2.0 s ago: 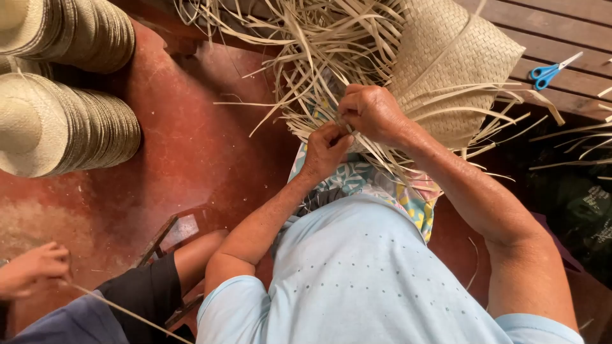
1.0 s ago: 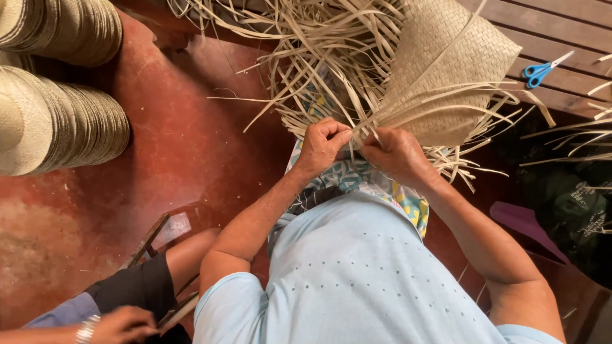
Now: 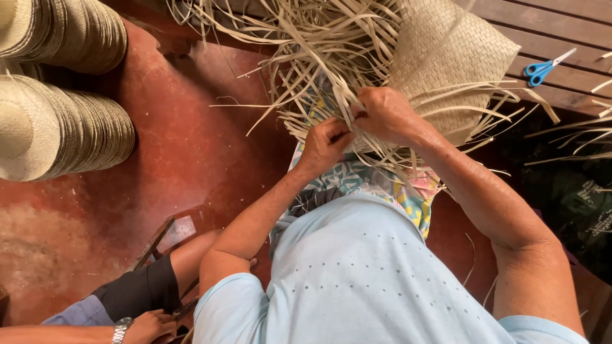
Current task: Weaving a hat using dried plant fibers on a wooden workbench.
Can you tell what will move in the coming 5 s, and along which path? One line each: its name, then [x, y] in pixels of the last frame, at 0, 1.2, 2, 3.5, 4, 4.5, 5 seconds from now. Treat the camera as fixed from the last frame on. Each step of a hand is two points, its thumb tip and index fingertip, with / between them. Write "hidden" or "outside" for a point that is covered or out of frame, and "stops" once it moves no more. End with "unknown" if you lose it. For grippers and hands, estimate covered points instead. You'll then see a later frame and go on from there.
left hand: [355, 134]/[350, 136] [362, 133]/[344, 143] [363, 134]/[352, 141] [364, 132]/[355, 140] [375, 128]/[366, 131] stops
right hand: [354, 124]/[363, 119] [370, 160]/[386, 158] [372, 130]/[357, 123] [365, 117]/[372, 119] [389, 133]/[394, 124] [383, 144]/[388, 141] [379, 149]/[384, 147]

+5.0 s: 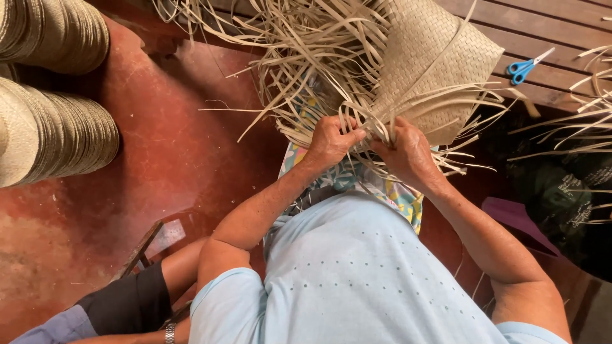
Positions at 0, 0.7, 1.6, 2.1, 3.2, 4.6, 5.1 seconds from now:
left hand: [368, 130]/[360, 131] [367, 131]/[358, 135] [362, 123]/[360, 133] [362, 121]/[353, 138] [374, 127]/[356, 137] [366, 131]/[349, 138] [372, 135]/[357, 119]
right hand: [371, 149]/[376, 146] [372, 127]/[365, 123] [361, 117]/[372, 122] [365, 143]/[367, 140] [381, 167]/[385, 178] unknown

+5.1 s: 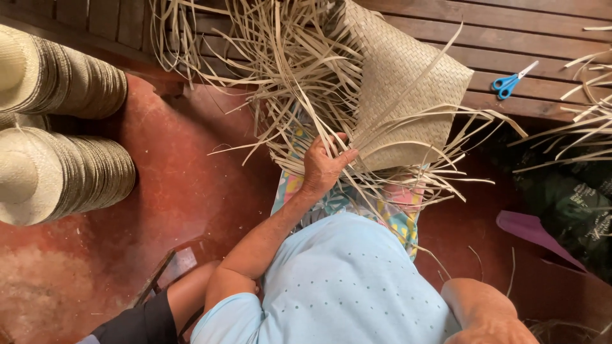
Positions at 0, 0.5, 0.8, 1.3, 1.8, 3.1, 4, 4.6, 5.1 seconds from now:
left hand: [358, 154]/[344, 139] [359, 150]/[342, 138] [362, 150]/[344, 140] [360, 151]/[344, 148] [362, 153]/[343, 151] [336, 150]/[324, 152] [330, 154]/[332, 151] [335, 158]/[331, 157] [335, 154]/[334, 159]

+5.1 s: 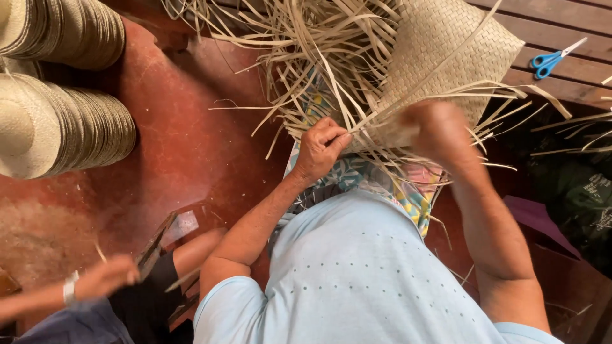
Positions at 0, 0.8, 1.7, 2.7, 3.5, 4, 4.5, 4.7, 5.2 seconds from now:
left hand: [350, 135]/[349, 140] [350, 133]/[350, 137] [351, 129]/[351, 135] [355, 131]/[352, 135] [359, 130]/[350, 140] stops
right hand: [408, 132]/[399, 122] [345, 120]/[348, 116] [365, 150]/[368, 150] [354, 124]/[356, 114] [366, 140]/[371, 130] [375, 141]/[374, 136] [371, 151]/[376, 147] [382, 155]/[377, 153] [373, 111]/[358, 102]

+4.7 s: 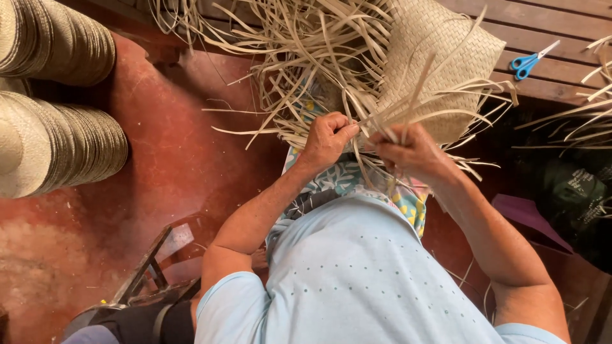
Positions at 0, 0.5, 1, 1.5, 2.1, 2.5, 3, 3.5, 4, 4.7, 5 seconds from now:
left hand: [358, 126]/[346, 139] [357, 130]/[340, 141] [355, 126]/[343, 137] [351, 123]/[342, 137] [365, 117]/[356, 137] [362, 119]/[359, 128] [369, 123]/[366, 128] [370, 120]/[374, 124] [368, 118]/[361, 136] [362, 118]/[353, 135] [372, 117]/[347, 132]
right hand: [381, 152]/[375, 150] [371, 107]/[356, 100] [359, 113]/[361, 109] [368, 141]/[371, 138] [379, 133]/[387, 128] [379, 151]/[376, 149] [379, 112]/[368, 108] [380, 116]/[391, 110] [367, 107]/[370, 125] [375, 156]/[387, 159] [539, 113]/[537, 112]

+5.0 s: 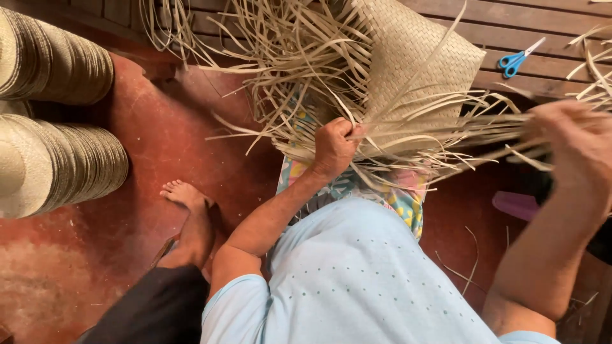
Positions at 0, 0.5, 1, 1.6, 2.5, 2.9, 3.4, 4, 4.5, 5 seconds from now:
partly woven straw hat with loose fiber ends: [397, 84] [395, 83] [393, 85] [405, 87] [396, 95] [402, 92] [411, 69] [404, 93] [398, 108] [395, 109]
left hand: [364, 126]/[340, 142] [363, 130]/[352, 141] [297, 86]/[282, 89] [376, 128]/[361, 140] [363, 135]/[347, 145] [371, 130]/[356, 142] [375, 100]/[359, 111] [367, 121]/[359, 131] [371, 133]/[359, 127] [371, 129]/[360, 118]
right hand: [526, 117]/[525, 116] [371, 170]/[387, 170] [372, 171]/[381, 177] [365, 167]/[371, 168] outside [493, 338]/[444, 328] [443, 222]/[423, 227] [424, 275]/[393, 278] [378, 239]/[368, 241] [389, 175]/[399, 181]

